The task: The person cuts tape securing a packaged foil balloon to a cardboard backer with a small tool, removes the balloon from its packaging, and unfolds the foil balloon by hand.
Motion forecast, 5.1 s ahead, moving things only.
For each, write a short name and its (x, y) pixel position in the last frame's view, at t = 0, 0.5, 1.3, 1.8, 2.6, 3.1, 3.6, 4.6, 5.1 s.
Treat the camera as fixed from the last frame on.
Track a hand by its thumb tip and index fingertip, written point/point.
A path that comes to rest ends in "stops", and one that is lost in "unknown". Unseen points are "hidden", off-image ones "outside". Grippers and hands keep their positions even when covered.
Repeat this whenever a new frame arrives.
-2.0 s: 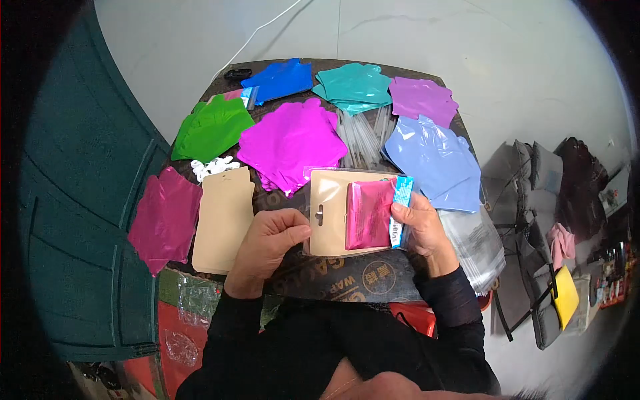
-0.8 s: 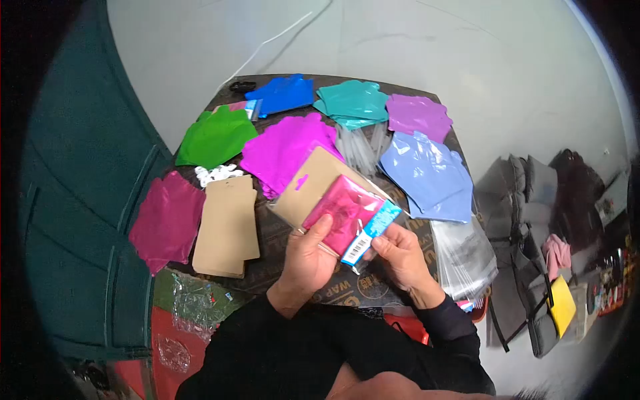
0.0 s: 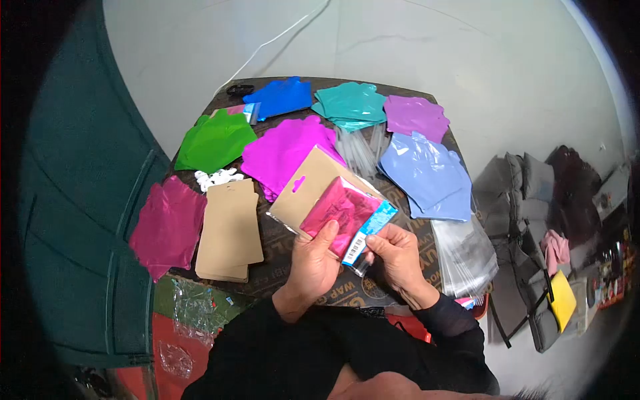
packaged pink foil balloon with cardboard backer: (332, 210) (350, 226) (359, 235) (352, 233) (349, 231) (352, 227) stops
left hand: (335, 221)/(341, 199) (329, 218)/(339, 214) (355, 274)/(361, 263) (325, 255)/(328, 241) (330, 257)/(330, 249) (344, 253)/(346, 245) (345, 251)/(347, 245) (337, 246)/(337, 240) (328, 246)/(329, 240)
right hand: (368, 239)/(367, 241) (388, 245)/(385, 253) (415, 235)/(422, 232) (409, 238)/(413, 233) (363, 256)/(363, 241) (369, 255)/(370, 245) (360, 252)/(363, 250) (351, 247)/(356, 244) (342, 243)/(354, 233)

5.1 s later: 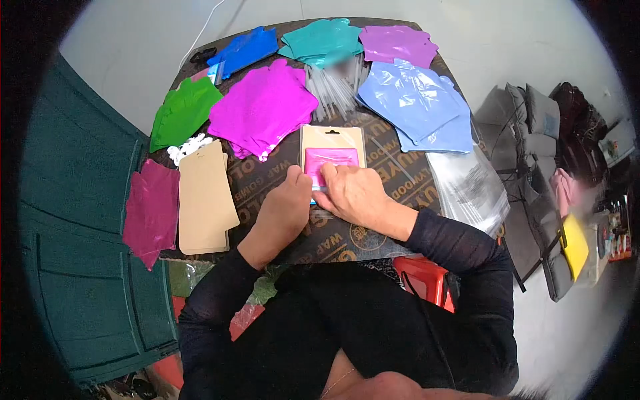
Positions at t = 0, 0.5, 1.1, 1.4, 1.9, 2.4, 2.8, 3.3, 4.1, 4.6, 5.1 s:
packaged pink foil balloon with cardboard backer: (332, 169) (332, 168) (332, 168) (331, 176) (330, 178) (343, 180) stops
clear plastic straw: hidden hidden hidden hidden (383, 154) (383, 154) (394, 158) (413, 182) (399, 232) (397, 234) (383, 233)
left hand: (307, 195)/(307, 189) (307, 199)/(306, 195) (310, 201)/(309, 198) (330, 217)/(329, 213) (332, 220)/(331, 217) (336, 228)/(336, 224) (345, 217)/(344, 210) (345, 213)/(340, 201) (346, 214)/(347, 190) (343, 213)/(345, 192) (344, 215)/(343, 200)
right hand: (322, 190)/(334, 177) (318, 186)/(335, 172) (320, 187)/(337, 172) (330, 202)/(337, 182) (340, 202)/(336, 184) (388, 207)/(383, 190) (417, 184)/(426, 185) (441, 219)/(444, 218) (441, 255)/(440, 252) (437, 256)/(439, 253) (422, 255)/(424, 252)

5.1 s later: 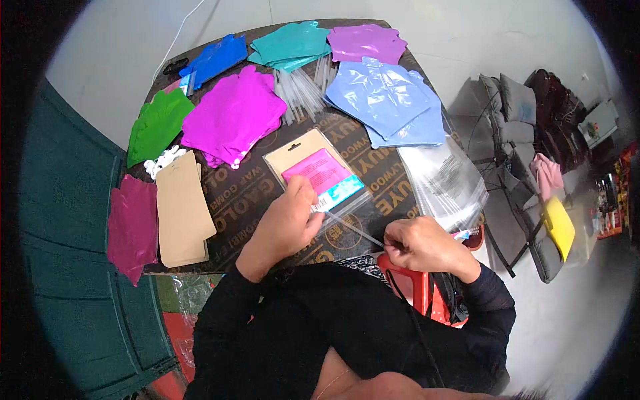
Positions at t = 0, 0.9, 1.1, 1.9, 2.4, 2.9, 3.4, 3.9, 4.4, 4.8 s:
clear plastic straw: (356, 230) (358, 232) (359, 233) (363, 232) (364, 221) (363, 223) (367, 225) (370, 227) (355, 227) (353, 217)
left hand: (317, 216)/(315, 201) (319, 215)/(317, 196) (320, 215)/(317, 198) (317, 214)/(318, 198) (318, 215)/(321, 201) (318, 209)/(318, 194) (322, 213)/(320, 201) (319, 216)/(319, 204) (319, 211)/(319, 211) (324, 214)/(323, 213)

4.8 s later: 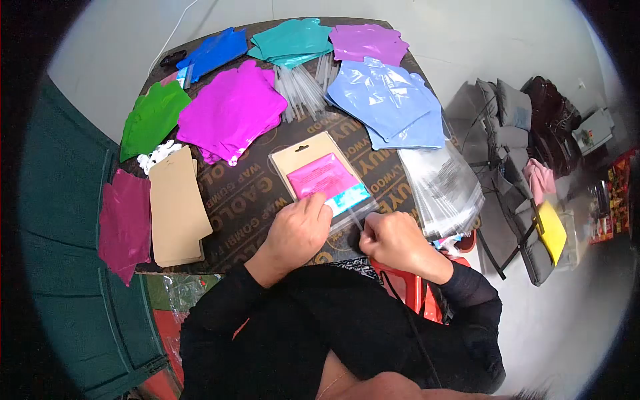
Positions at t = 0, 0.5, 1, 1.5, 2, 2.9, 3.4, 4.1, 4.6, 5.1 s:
packaged pink foil balloon with cardboard backer: (321, 182) (322, 184) (319, 187) (313, 188) (312, 187) (309, 189) (309, 199) (305, 213) (306, 211) (296, 223)
clear plastic straw: (355, 219) (351, 197) (348, 189) (342, 181) (341, 178) hidden hidden hidden hidden hidden
left hand: (325, 215)/(324, 214) (328, 218)/(327, 214) (328, 221)/(326, 215) (325, 225)/(322, 215) (325, 226)/(322, 217) (325, 227)/(322, 217) (323, 259)/(322, 226) (321, 246)/(312, 209) (309, 239)/(278, 205) (280, 237)/(257, 213)
right hand: (371, 238)/(378, 237) (364, 215)/(373, 217) (362, 213)/(374, 218) (366, 210)/(376, 213) (366, 201)/(377, 202) (367, 198)/(378, 196) (364, 197)/(368, 193) (340, 239)/(327, 216) (343, 215)/(336, 191) (334, 197)/(337, 193)

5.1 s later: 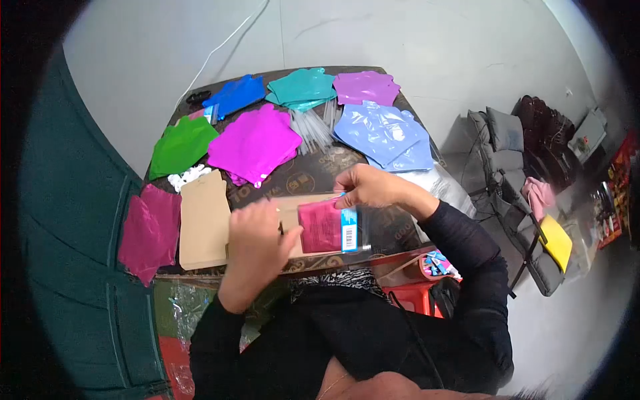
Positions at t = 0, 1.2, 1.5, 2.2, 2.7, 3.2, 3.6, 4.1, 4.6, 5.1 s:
packaged pink foil balloon with cardboard backer: (312, 225) (324, 209) (322, 216) (314, 211) (311, 212) (327, 243) (331, 256) (364, 265) (503, 206) hidden
clear adhesive liner strip: hidden hidden (319, 162) (333, 149) (401, 207) hidden hidden hidden hidden hidden
left hand: (300, 233)/(281, 214) (321, 187)/(323, 175) (321, 195)/(323, 183) (309, 191)/(310, 178) (287, 189)/(291, 178) (309, 211)/(317, 197) (306, 213)/(317, 217) (344, 223)/(352, 225) (290, 206)/(300, 202) (390, 266)/(390, 220)
right hand: (342, 206)/(344, 203) (325, 169)/(320, 158) (323, 174)/(317, 163) (339, 136)/(335, 134) (386, 137)/(369, 141) (362, 228)/(336, 212) (383, 248)/(378, 249) (398, 234)/(403, 246) (515, 225)/(505, 230) (462, 223)/(432, 241)

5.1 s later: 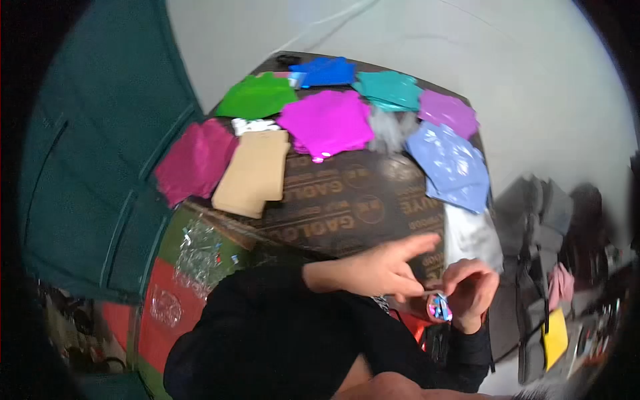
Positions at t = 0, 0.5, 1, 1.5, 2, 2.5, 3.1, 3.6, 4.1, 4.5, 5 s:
unfolded dark pink foil balloon: (195, 161) (195, 161) (195, 161) (193, 162) (194, 159) (193, 158) (186, 150) (185, 147) (191, 134) stops
left hand: (410, 285)/(428, 243) (229, 246)/(233, 246) (151, 246)/(142, 238) (164, 183)/(165, 171) (177, 170)/(180, 166) (178, 173)/(180, 165) (183, 169)/(184, 163) (194, 177)/(192, 178) (239, 101)/(231, 104) (296, 89)/(293, 89) (299, 85)/(299, 84)
right hand: (493, 273)/(458, 279) (336, 226)/(325, 219) (270, 178)/(263, 172) (214, 181)/(210, 176) (210, 185)/(209, 182) (206, 172)/(211, 171) (203, 168)/(209, 168) (200, 162)/(206, 167) (222, 198)/(219, 178) (322, 191)/(322, 185) (344, 185)/(343, 185)

